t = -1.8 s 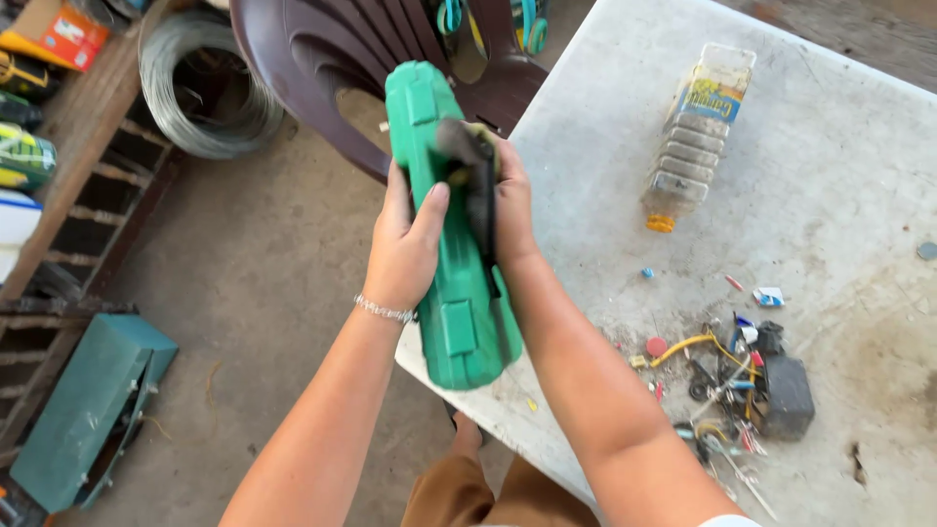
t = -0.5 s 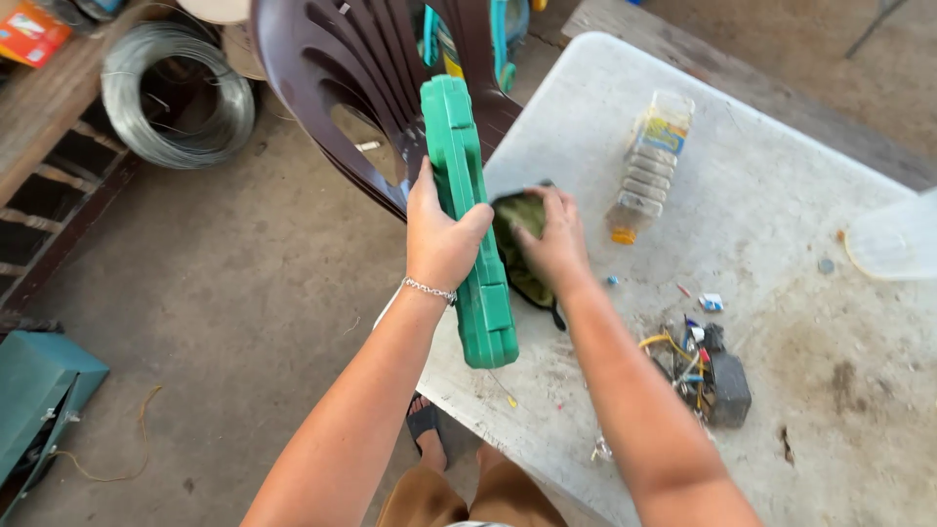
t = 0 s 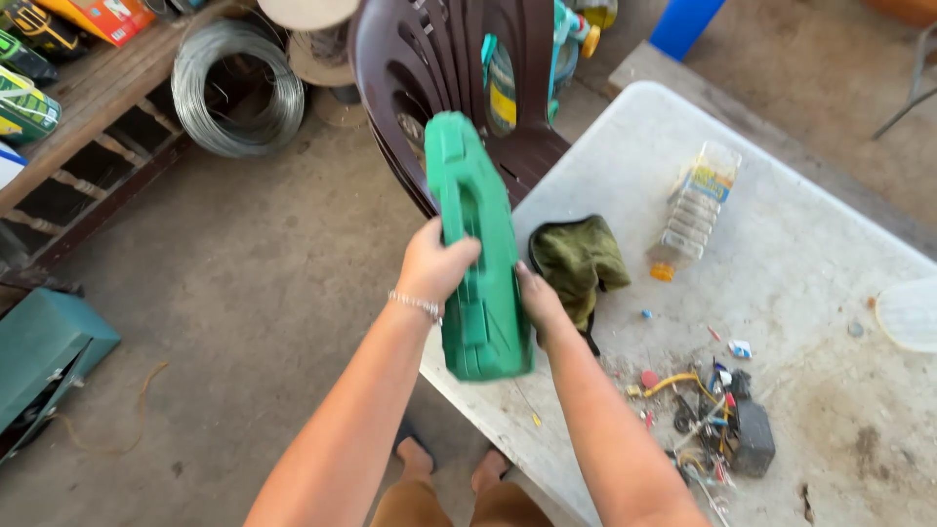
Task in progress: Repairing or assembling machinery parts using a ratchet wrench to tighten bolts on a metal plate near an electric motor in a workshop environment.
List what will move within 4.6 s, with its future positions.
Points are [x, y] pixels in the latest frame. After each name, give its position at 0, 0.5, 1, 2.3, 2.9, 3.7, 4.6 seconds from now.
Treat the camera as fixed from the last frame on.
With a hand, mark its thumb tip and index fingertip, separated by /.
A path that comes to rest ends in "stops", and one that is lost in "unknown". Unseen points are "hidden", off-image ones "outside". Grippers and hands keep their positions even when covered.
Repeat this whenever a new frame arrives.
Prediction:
green plastic tool case: [477, 249] [268, 253] outside outside outside outside outside
left hand: [478, 237]/[481, 221] [184, 275]/[188, 260] outside outside outside outside outside
right hand: [521, 260]/[510, 267] [360, 252]/[352, 262] [24, 180]/[42, 192] outside outside outside outside

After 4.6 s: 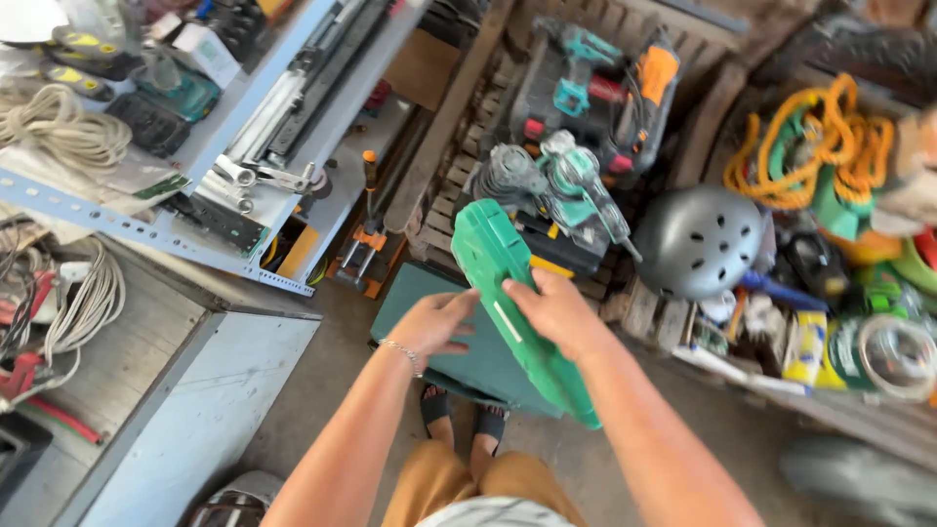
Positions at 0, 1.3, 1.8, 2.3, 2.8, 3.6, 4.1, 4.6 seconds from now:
green plastic tool case: [523, 310] [742, 203] [778, 213] [828, 158] [814, 71] [719, 94] [685, 124] [676, 141]
left hand: [472, 297]/[473, 300] [690, 197]/[699, 199] [719, 239]/[726, 244] [755, 174]/[769, 182] [785, 158]/[748, 98] [709, 168]/[673, 142] [684, 181]/[651, 172] [670, 200]/[633, 190]
right hand: [506, 284]/[505, 289] [755, 230]/[731, 204] [814, 264]/[784, 241] [810, 158]/[811, 137] [809, 91]/[794, 76] [724, 110]/[712, 108] [686, 142]/[671, 139] [677, 153]/[660, 149]

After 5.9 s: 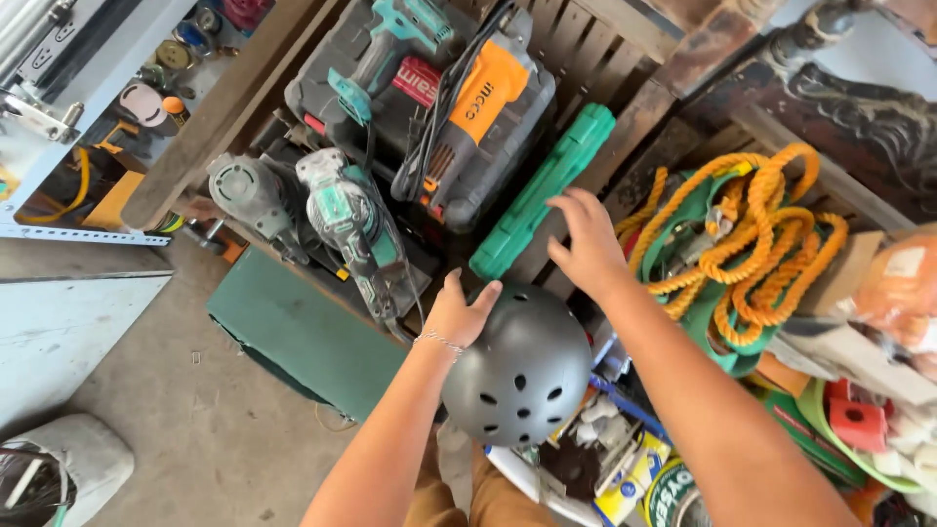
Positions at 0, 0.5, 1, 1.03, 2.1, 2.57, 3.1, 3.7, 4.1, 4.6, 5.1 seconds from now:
dark gray vented helmet: [515, 365] [516, 369] [529, 385] [534, 384] outside outside outside [831, 274] [822, 250] [791, 239] [868, 246]
left hand: [499, 288]/[451, 267] [484, 326]/[452, 319] [494, 331]/[468, 302] [496, 323]/[476, 301] outside/[936, 178] [909, 139]/outside [902, 105]/[920, 170] [797, 161]/[810, 209] [794, 146]/[810, 190] [740, 150]/[731, 191] [834, 189]/[801, 142]
right hand: [551, 246]/[548, 207] [594, 334]/[585, 326] [630, 377]/[621, 347] [641, 376]/[631, 343] outside [755, 294]/[774, 261] [730, 338]/[719, 321] [880, 321]/[912, 295] [913, 304]/[863, 272] [839, 340]/[780, 299] [886, 262]/outside

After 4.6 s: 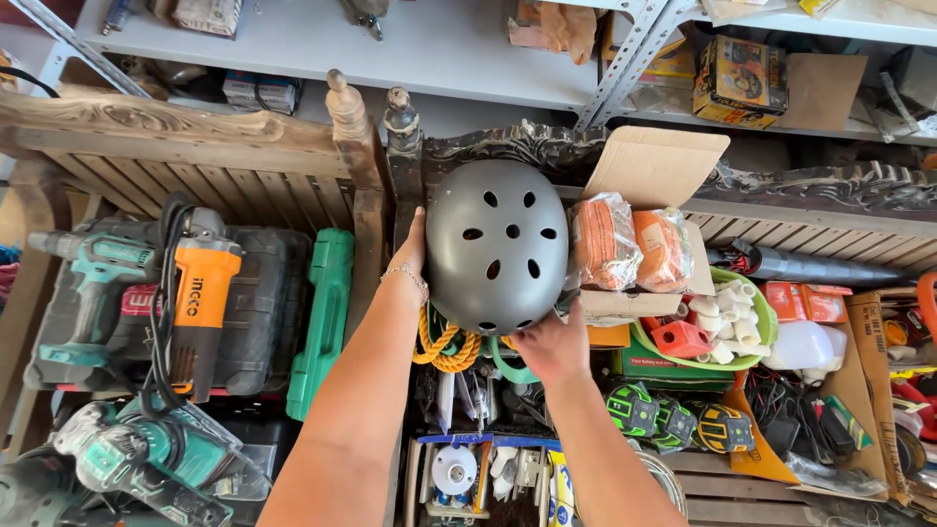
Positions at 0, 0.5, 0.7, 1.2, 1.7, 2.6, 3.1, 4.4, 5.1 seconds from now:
left hand: [418, 207]/[451, 229] [463, 213]/[432, 190] [491, 242]/[453, 205] [450, 276]/[409, 251] [380, 442]/[396, 478] outside unknown
right hand: [575, 297]/[528, 288] [516, 246]/[543, 198] [493, 268]/[499, 220] [510, 283]/[524, 247] [485, 444]/[481, 486] outside outside unknown

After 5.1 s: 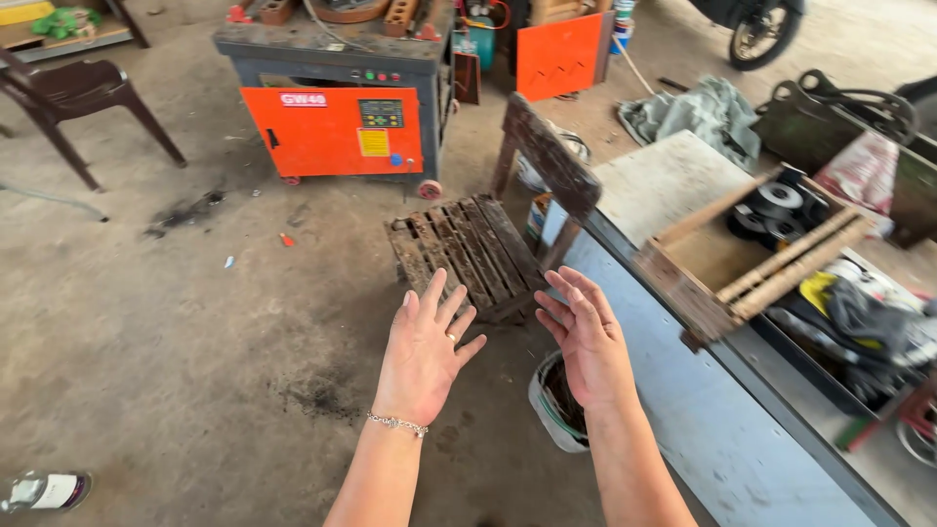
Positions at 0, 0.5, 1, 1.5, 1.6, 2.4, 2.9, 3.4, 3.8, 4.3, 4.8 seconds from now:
black ratchet wrench: hidden hidden hidden hidden hidden [428, 15] [428, 15] [428, 15] [433, 14] outside outside
left hand: [406, 296]/[443, 272] [279, 174]/[328, 172] [276, 94]/[308, 105] [291, 13]/[319, 32] [296, 7]/[323, 27] outside outside outside outside outside outside
right hand: [577, 293]/[564, 272] [414, 177]/[411, 166] [362, 100]/[360, 95] [366, 20]/[366, 20] [369, 19]/[369, 19] [392, 9]/[392, 9] [409, 1]/[408, 3] [422, 11]/[429, 10] [428, 22]/[437, 21] outside outside

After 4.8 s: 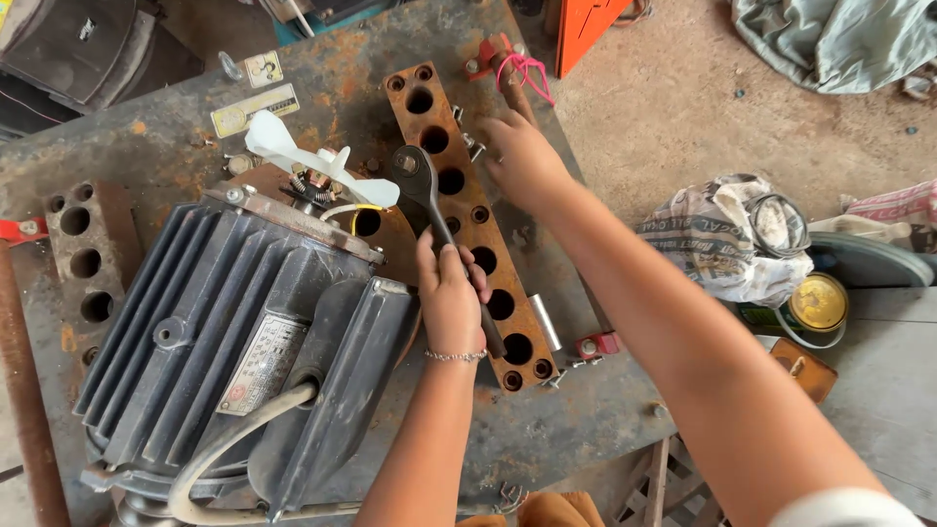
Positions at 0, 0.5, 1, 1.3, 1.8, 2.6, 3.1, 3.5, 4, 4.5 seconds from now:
black ratchet wrench: [448, 246] [454, 254] [461, 262] [463, 264] [464, 269] [463, 285] [462, 287] [462, 289] [465, 298] [471, 296]
bunch of small metal bolts: [468, 138] [473, 140] [476, 150] [492, 151] [530, 153] [530, 151] [493, 143] hidden hidden hidden
left hand: [451, 246]/[445, 221] [460, 262]/[459, 238] [463, 266]/[465, 242] [466, 269]/[467, 245] [468, 272]/[471, 248] [467, 289]/[470, 265] [469, 294]/[466, 269] [467, 295]/[464, 274] [469, 304]/[465, 283] [477, 305]/[471, 281]
right hand: [493, 166]/[480, 129] [481, 165]/[470, 108] [486, 167]/[473, 132] [491, 170]/[484, 153] [539, 135]/[537, 130] [523, 120]/[516, 126] [492, 150]/[490, 157] [506, 191]/[509, 136] [506, 182]/[504, 131] [515, 173]/[520, 144]

